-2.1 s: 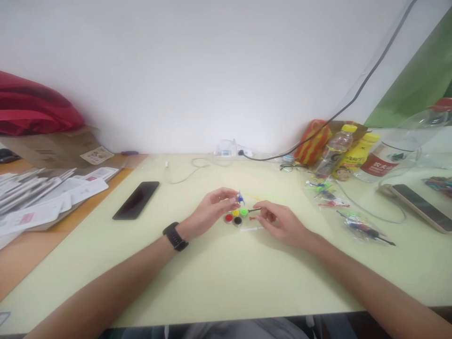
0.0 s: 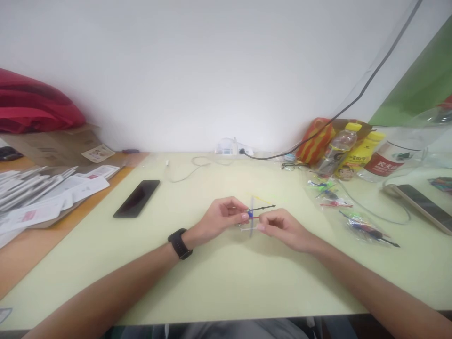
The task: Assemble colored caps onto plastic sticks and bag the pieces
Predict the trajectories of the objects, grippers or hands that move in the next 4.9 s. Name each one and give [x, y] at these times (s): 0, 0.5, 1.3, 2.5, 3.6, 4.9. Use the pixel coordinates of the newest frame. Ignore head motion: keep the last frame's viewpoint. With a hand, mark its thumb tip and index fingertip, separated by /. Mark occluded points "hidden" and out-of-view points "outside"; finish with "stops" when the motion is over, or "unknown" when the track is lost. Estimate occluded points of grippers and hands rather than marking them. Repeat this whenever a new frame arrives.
blue cap-and-stick spinner: [251, 215] [239, 199] [221, 186] [222, 193] stops
black cap: [238, 220] [238, 220] [238, 220] [238, 220] [238, 220] [239, 209]
black stick: [262, 207] [262, 207] [262, 207] [262, 208] [272, 207] [250, 206]
left hand: [248, 218]/[246, 214] [237, 199]/[237, 198] [219, 184]/[221, 187] [216, 188]/[222, 188] [225, 199]/[227, 191] [247, 217]/[244, 208]
right hand: [257, 227]/[278, 235] [260, 218]/[264, 224] [263, 228]/[262, 232] [270, 209]/[268, 214] [270, 207]/[268, 211] [262, 206]/[252, 200]

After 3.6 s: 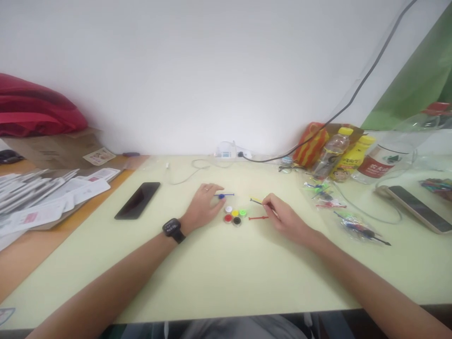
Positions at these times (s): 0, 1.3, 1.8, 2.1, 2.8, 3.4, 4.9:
black cap: [237, 220] [239, 210] [242, 215] [242, 219] [247, 218] [246, 217] [224, 194]
black stick: [268, 206] [249, 205] [244, 216] [242, 220] [249, 223] [248, 221] [225, 190]
red cap: [227, 218] [227, 218] [227, 218] [227, 218] hidden hidden [253, 200]
white cap: [229, 209] hidden hidden hidden hidden hidden [254, 194]
left hand: [225, 200]/[227, 193] [246, 217]/[242, 209] [244, 221]/[247, 215] [245, 222]/[245, 221] [246, 221]/[246, 215] [245, 220]/[246, 214] [222, 193]/[225, 190]
right hand: [267, 208]/[266, 212] [260, 206]/[250, 200] [253, 221]/[244, 216] [253, 222]/[251, 225] [263, 213]/[260, 192] [257, 218]/[267, 228] [257, 214]/[250, 203]

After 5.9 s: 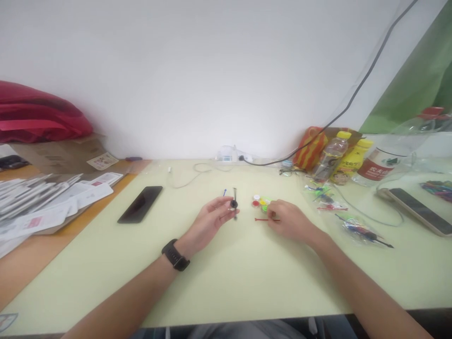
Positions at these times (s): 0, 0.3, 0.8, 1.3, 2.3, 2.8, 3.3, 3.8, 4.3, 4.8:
black cap: [234, 204] [235, 205] [237, 204] [238, 206] [243, 228] [239, 226] [235, 206] stops
black stick: [235, 204] [236, 204] [238, 204] [238, 206] [244, 229] [241, 226] [237, 206] [234, 203] stops
red cap: [256, 203] [256, 203] [256, 203] [256, 203] [256, 203] [256, 203] [256, 203] [256, 203] [246, 228] [243, 224]
red stick: [265, 219] [265, 219] [265, 219] [265, 219] [267, 219] [267, 213] [270, 206] [269, 209] [257, 225] [253, 216]
left hand: [230, 204]/[232, 200] [231, 204]/[234, 201] [214, 189]/[236, 201] [233, 204]/[240, 203] [248, 235]/[244, 228] [243, 231]/[242, 227] [238, 225]/[241, 212] [245, 235]/[251, 229] [247, 234]/[250, 226] [249, 230]/[248, 221]
right hand: [274, 221]/[273, 222] [273, 219]/[271, 220] [272, 217]/[273, 221] [271, 218]/[273, 221] [275, 220]/[274, 223] [271, 213]/[272, 218] [271, 207]/[266, 208] [270, 210]/[267, 214] [263, 228]/[261, 232] [256, 220]/[255, 218]

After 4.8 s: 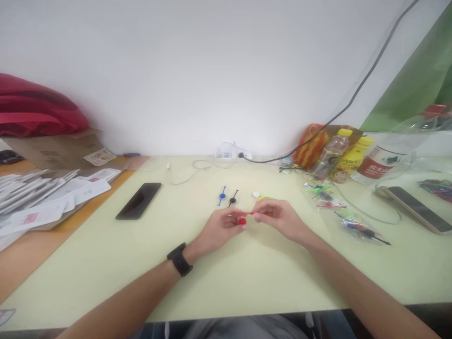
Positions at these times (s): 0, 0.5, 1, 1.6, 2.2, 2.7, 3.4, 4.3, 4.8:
red stick: [253, 213] [247, 216] [246, 219] [248, 223] [244, 226] stops
white stick: hidden hidden hidden hidden hidden hidden [277, 204] [275, 191] [268, 194]
left hand: [248, 227]/[247, 218] [250, 226]/[249, 219] [249, 225]/[251, 221] [250, 231]/[252, 227] [247, 229]/[245, 228] [240, 215]/[238, 212] [222, 198]/[223, 202] [211, 190]/[211, 194] [210, 189]/[210, 194]
right hand: [255, 217]/[254, 215] [252, 216]/[249, 218] [251, 223]/[248, 224] [252, 225]/[250, 229] [249, 228]/[250, 230] [254, 215]/[251, 207] [279, 191]/[281, 199] [282, 199]/[282, 199] [274, 198]/[272, 196]

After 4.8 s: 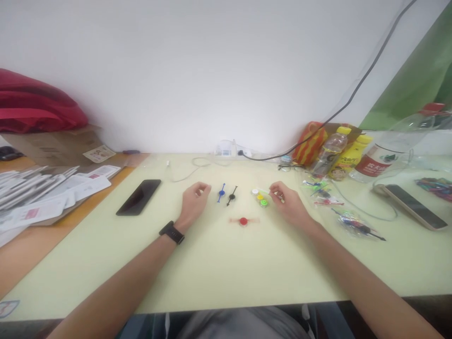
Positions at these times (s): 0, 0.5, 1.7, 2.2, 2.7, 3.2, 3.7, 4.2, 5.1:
red cap: [243, 221] [243, 221] [243, 221] [243, 221] [243, 221] [243, 221] [243, 221] [242, 217] [244, 200]
red stick: [243, 221] [243, 221] [243, 221] [243, 221] [243, 221] [243, 221] [243, 221] [242, 217] [244, 200]
white cap: [254, 191] [254, 191] [262, 208] [268, 221] stops
white stick: [267, 191] [263, 191] [272, 203] [271, 203] [265, 206] [261, 216] [257, 223] [257, 215] [264, 216]
left hand: [209, 186]/[210, 191] [210, 187]/[210, 191] [211, 188]/[211, 192] [212, 188]/[211, 192] [212, 188]/[212, 193] [212, 189]/[212, 193] [212, 189]/[212, 193] [213, 189]/[213, 193] [217, 191]/[218, 194]
right hand: [272, 195]/[271, 193] [271, 195]/[270, 195] [279, 204]/[275, 207] [277, 202]/[276, 201] [272, 204]/[268, 205] [270, 211]/[266, 214] [264, 215]/[262, 219] [260, 217]/[261, 216] [275, 218]/[272, 220]

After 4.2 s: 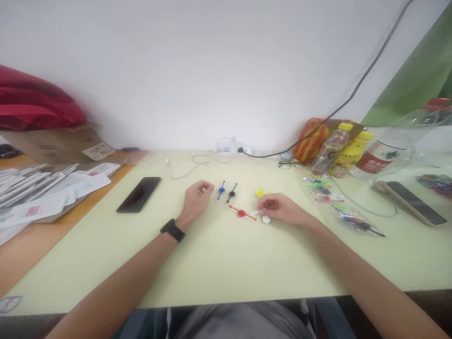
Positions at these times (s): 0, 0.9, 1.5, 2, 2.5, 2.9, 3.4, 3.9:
red cap: [242, 214] [244, 197] stops
red stick: [242, 214] [244, 197] stops
white cap: [266, 219] [266, 219] [255, 234] [246, 224] stops
white stick: [257, 212] [264, 212] [253, 220] [254, 202] [248, 213] [246, 219] stops
left hand: [212, 186]/[212, 190] [217, 188]/[217, 191] [253, 245]/[249, 227] [248, 229]/[250, 224] [240, 215]/[242, 217] [240, 221]/[246, 222] [242, 232]/[245, 226] [236, 209]/[241, 204]
right hand: [259, 214]/[260, 213] [274, 215]/[271, 217] [251, 223]/[254, 226] [257, 202]/[260, 206] [253, 216]/[255, 218] [254, 222]/[253, 226] [255, 222]/[254, 226] [254, 209]/[254, 211]

